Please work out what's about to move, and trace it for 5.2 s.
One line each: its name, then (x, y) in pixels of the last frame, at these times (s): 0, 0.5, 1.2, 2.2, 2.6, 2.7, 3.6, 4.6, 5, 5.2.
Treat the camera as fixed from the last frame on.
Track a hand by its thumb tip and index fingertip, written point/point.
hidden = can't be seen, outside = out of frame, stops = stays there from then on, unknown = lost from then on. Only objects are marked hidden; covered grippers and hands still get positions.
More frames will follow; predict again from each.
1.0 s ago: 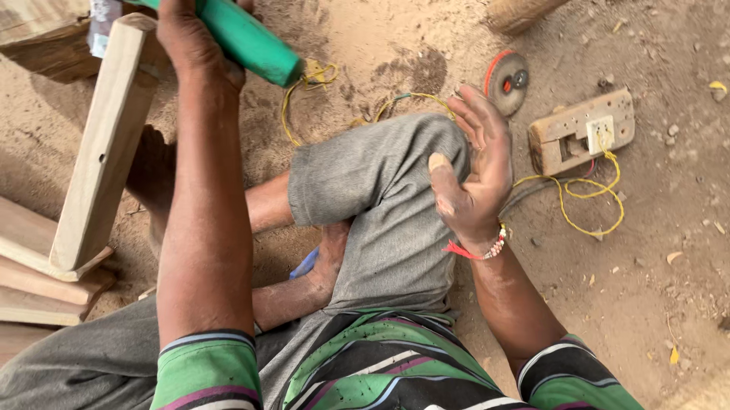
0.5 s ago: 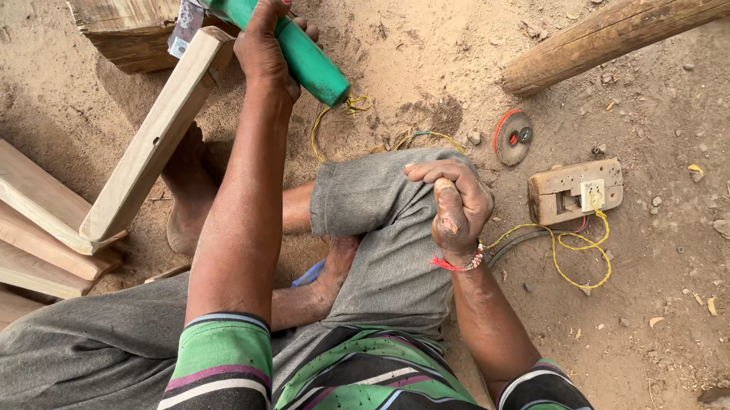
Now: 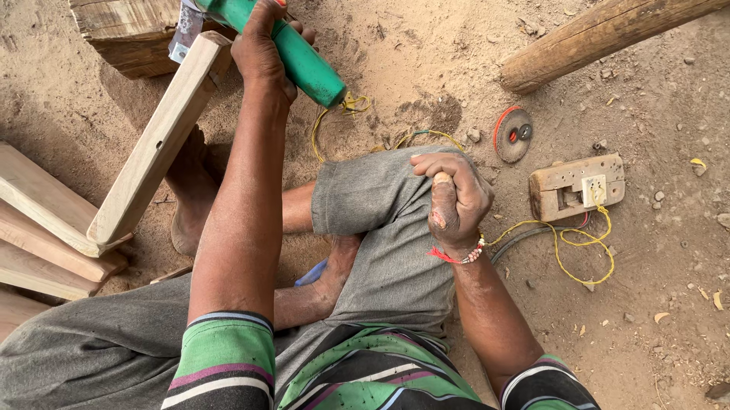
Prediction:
green angle grinder: (249, 18) (293, 43) (293, 40) (276, 1) outside outside outside (218, 6) outside (222, 14)
curved blade cutter with pale wooden base: (165, 130) (165, 130) (165, 130) (165, 130) (165, 130) (165, 130) (165, 130) (128, 111) (114, 116) (112, 113)
left hand: (274, 9)/(281, 14) (266, 2)/(276, 11) (279, 5)/(285, 12) outside/(311, 8) outside outside (225, 162)/(248, 174) (65, 140)/(65, 150) (48, 135)/(57, 137) (45, 128)/(54, 131)
right hand: (445, 172)/(432, 173) (452, 253)/(442, 239) (444, 243)/(431, 218) (349, 98)/outside (311, 59)/outside (306, 53)/outside (299, 44)/outside (275, 61)/(257, 0) (275, 71)/(268, 16) (281, 73)/(271, 18)

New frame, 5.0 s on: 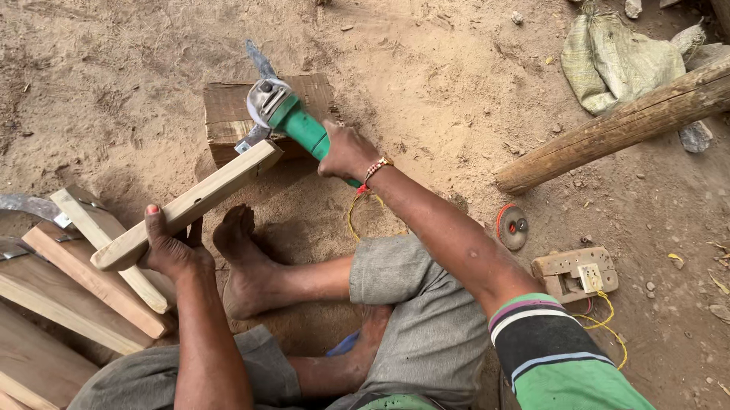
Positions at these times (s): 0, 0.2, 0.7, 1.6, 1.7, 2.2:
green angle grinder: (298, 124) (298, 134) (322, 123) (300, 115) (299, 119) (293, 127)
left hand: (153, 210)/(148, 214) (152, 205)/(148, 209) (155, 195)/(151, 198) (153, 189)/(166, 192) (154, 188)/(165, 190) (149, 184)/(159, 183)
right hand: (330, 171)/(329, 136) (334, 173)/(330, 137) (347, 175)/(349, 142) (311, 170)/(324, 135) (312, 171)/(321, 135) (308, 178)/(317, 137)

